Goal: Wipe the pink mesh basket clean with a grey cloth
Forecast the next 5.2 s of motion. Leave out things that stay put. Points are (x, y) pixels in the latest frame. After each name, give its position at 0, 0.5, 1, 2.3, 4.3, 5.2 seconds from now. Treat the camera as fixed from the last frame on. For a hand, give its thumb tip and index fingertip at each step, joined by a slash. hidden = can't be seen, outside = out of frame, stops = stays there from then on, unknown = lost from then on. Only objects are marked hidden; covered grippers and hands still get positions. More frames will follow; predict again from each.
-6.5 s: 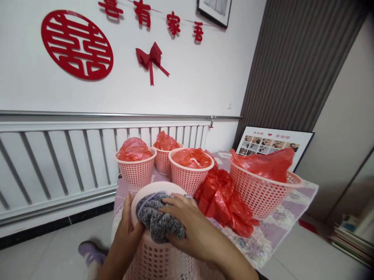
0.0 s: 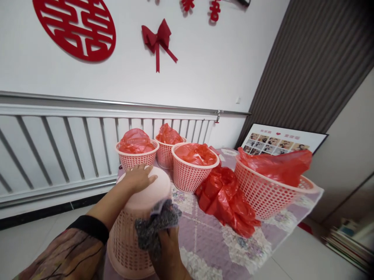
pink mesh basket: (136, 222) (143, 223) hidden (149, 225) (158, 217) (172, 221)
grey cloth: (157, 225) (181, 233) (176, 232) (179, 223) (188, 217) (202, 197)
right hand: (154, 240)/(151, 219) (175, 241)/(177, 225) (169, 237)/(173, 224) (171, 236)/(177, 216) (187, 222)/(186, 214) (197, 203)/(196, 192)

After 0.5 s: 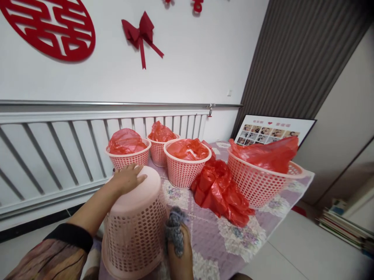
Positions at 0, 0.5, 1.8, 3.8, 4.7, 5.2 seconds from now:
pink mesh basket: (135, 223) hidden (141, 225) (151, 215) (164, 218) (164, 222)
grey cloth: (175, 229) (172, 228) (172, 220) (183, 212) (194, 191) (195, 206)
right hand: (170, 238)/(171, 221) (165, 234)/(169, 221) (164, 233)/(170, 212) (182, 217)/(181, 209) (188, 198)/(188, 187) (192, 210)/(188, 206)

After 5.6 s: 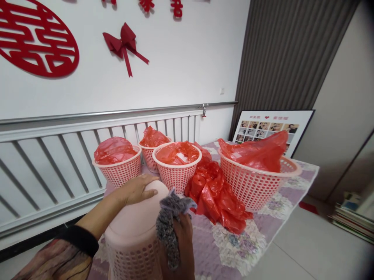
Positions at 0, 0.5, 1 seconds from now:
grey cloth: (171, 222) (185, 233) (188, 240)
right hand: (164, 241)/(170, 218) (176, 244)/(181, 229) (180, 248)/(182, 235)

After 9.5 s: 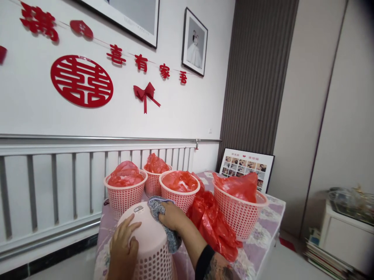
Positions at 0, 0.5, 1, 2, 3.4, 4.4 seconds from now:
pink mesh basket: (145, 246) (144, 241) (141, 248) (131, 261) (132, 261) (133, 259)
grey cloth: (162, 217) (148, 202) (171, 255) outside outside (167, 231)
left hand: (131, 237)/(138, 225) (127, 242)/(136, 227) (120, 231)/(129, 221) (143, 206)/(139, 197) stops
right hand: (159, 215)/(159, 206) (146, 202)/(146, 203) (163, 232)/(163, 237) outside/(162, 270) outside (162, 236)/(160, 233)

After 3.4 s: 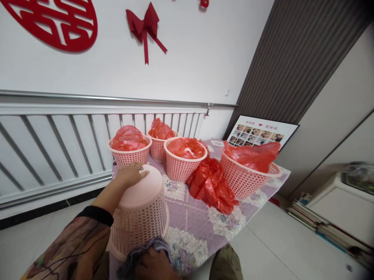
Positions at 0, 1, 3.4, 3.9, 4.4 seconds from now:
pink mesh basket: (140, 212) (140, 211) (149, 221) stops
grey cloth: (144, 254) (172, 190) (159, 181) (177, 211) (180, 201)
left hand: (147, 171)/(143, 163) (147, 171)/(142, 163) (145, 185)/(145, 180) (146, 184)/(145, 176) (146, 184)/(145, 177)
right hand: (134, 278)/(140, 272) (167, 193)/(166, 191) (163, 187)/(158, 182) (169, 192)/(170, 197) (180, 199)/(177, 191)

